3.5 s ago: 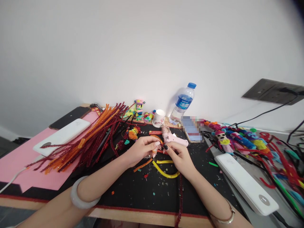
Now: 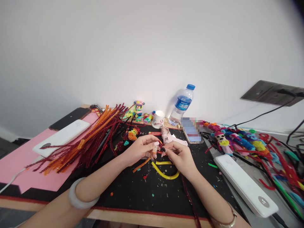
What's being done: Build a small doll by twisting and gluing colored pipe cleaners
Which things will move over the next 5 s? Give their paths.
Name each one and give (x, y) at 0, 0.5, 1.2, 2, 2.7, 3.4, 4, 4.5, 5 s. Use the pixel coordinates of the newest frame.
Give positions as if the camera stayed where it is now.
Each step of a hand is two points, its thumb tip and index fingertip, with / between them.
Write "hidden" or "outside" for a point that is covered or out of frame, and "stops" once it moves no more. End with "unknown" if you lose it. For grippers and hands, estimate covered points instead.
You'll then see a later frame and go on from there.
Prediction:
small doll with long dark red pipe cleaner: (158, 149) (157, 149) (157, 148) (158, 147) (150, 139) (150, 134) stops
left hand: (159, 143)/(160, 143) (158, 143)/(158, 143) (158, 142)/(160, 139) (157, 144)/(160, 144) (151, 137)/(151, 136) (149, 135)/(148, 132) stops
right hand: (164, 148)/(164, 150) (163, 149)/(163, 149) (163, 148)/(165, 154) (163, 152)/(165, 158) (176, 145)/(174, 133) (169, 147)/(169, 143) (168, 147)/(168, 144) (167, 146)/(168, 144) (174, 142)/(174, 134)

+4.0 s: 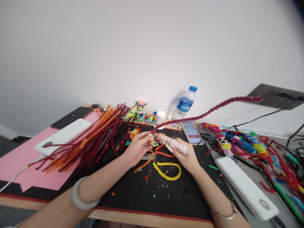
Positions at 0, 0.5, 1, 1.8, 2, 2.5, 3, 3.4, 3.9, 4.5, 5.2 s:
small doll with long dark red pipe cleaner: (152, 135) (152, 135) (152, 135) (158, 143) (158, 143) (157, 143) (160, 155) (161, 167) (163, 169) (161, 145) (160, 145)
left hand: (151, 136)/(152, 133) (152, 135)/(152, 133) (152, 134)/(152, 131) (158, 139)/(159, 136) (157, 139)/(159, 136) (158, 140)/(159, 136) (162, 150)/(162, 149) (164, 164)/(165, 157) (166, 171)/(165, 161) (159, 144)/(160, 138) (158, 144)/(160, 139)
right hand: (169, 148)/(169, 145) (169, 147)/(170, 145) (175, 143)/(175, 135) (172, 150)/(173, 159) (173, 146)/(173, 156) (174, 143)/(175, 153) (172, 144)/(173, 152) (167, 150)/(169, 156) (163, 159)/(165, 165) (169, 150)/(167, 150) (171, 146)/(171, 149)

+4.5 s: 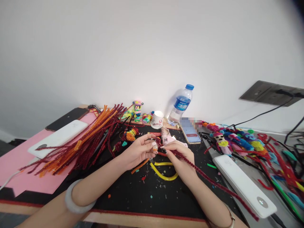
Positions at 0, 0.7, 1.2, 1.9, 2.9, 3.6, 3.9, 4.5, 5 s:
small doll with long dark red pipe cleaner: (157, 145) (157, 144) (158, 146) (157, 147) (157, 147) (157, 147) (149, 139) (147, 136) (149, 138)
pale pink hot glue gun: (169, 139) (169, 139) (169, 139) (169, 139) (169, 139) (169, 139) (168, 139) (175, 136) (169, 144)
left hand: (156, 143)/(157, 138) (155, 144)/(156, 139) (158, 146)/(157, 140) (158, 145)/(159, 140) (156, 141)/(159, 139) (156, 142)/(157, 142) (150, 135)/(149, 134) stops
right hand: (166, 149)/(163, 150) (167, 146)/(167, 148) (166, 147)/(166, 148) (166, 145)/(166, 146) (166, 146)/(163, 147) (165, 155)/(160, 154) (177, 145)/(173, 133) (175, 141)/(176, 132) (165, 149)/(165, 145)

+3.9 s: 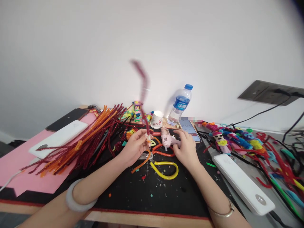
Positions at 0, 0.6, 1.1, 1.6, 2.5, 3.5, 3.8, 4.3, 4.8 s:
small doll with long dark red pipe cleaner: (149, 138) (147, 135) (148, 137) (149, 137) (150, 139) (157, 145) (156, 145) (157, 147) (158, 147)
pale pink hot glue gun: (168, 139) (174, 135) (168, 144) (168, 143) (169, 137) stops
left hand: (150, 135)/(149, 133) (147, 133)/(147, 131) (149, 133)/(148, 132) (148, 134)/(148, 132) (150, 135)/(150, 132) (155, 142)/(157, 139) (155, 143)/(157, 139) (156, 145)/(155, 144) (155, 147)/(158, 141)
right hand: (177, 144)/(173, 133) (175, 140)/(175, 131) (165, 148)/(165, 144) (165, 147)/(165, 144) (166, 145)/(169, 133) (167, 144)/(168, 151) stops

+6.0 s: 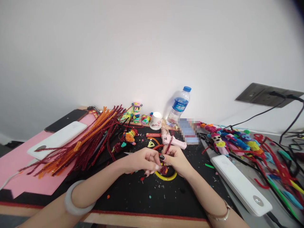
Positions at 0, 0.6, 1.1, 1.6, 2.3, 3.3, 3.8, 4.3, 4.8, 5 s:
small doll with long dark red pipe cleaner: (161, 168) (157, 155) (157, 150) (158, 147) (157, 147) (157, 147) (157, 147) (150, 140) (148, 137) (148, 136)
left hand: (160, 170)/(158, 167) (156, 159)/(154, 160) (155, 153)/(152, 153) (157, 146)/(153, 147) (156, 148)/(161, 141) (156, 145)/(159, 141) (156, 145)/(159, 142) (150, 138)/(152, 134) (149, 136)/(148, 134) (148, 136)/(146, 132)
right hand: (160, 157)/(165, 160) (165, 152)/(168, 161) (163, 157)/(165, 163) (163, 154)/(165, 161) (165, 146)/(166, 155) (163, 145)/(165, 155) (165, 149)/(165, 156) (174, 143)/(171, 137) (175, 141)/(175, 132) (171, 143)/(170, 139)

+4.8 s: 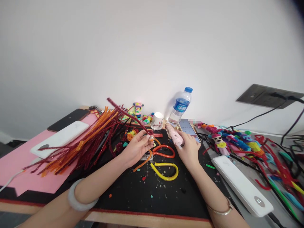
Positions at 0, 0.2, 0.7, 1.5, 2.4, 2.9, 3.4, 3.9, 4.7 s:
small doll with long dark red pipe cleaner: (150, 137) (150, 136) (150, 136) (150, 136) (158, 148) (159, 146) (158, 147) (159, 152) (159, 159)
pale pink hot glue gun: (175, 136) (177, 141) (170, 143) (169, 142) (171, 138) stops
left hand: (150, 136)/(149, 134) (149, 136)/(148, 132) (150, 136)/(149, 132) (150, 135)/(149, 132) (155, 145)/(160, 143) (157, 144)/(159, 139) (156, 148)/(160, 141) (158, 151)/(164, 147) (158, 158)/(160, 154)
right hand: (177, 141)/(177, 133) (172, 143)/(171, 139) (168, 148)/(166, 144) (168, 145)/(168, 142) (162, 153)/(165, 154) (167, 146)/(168, 152) (166, 147)/(169, 152) (165, 148)/(167, 151) (162, 156)/(166, 161)

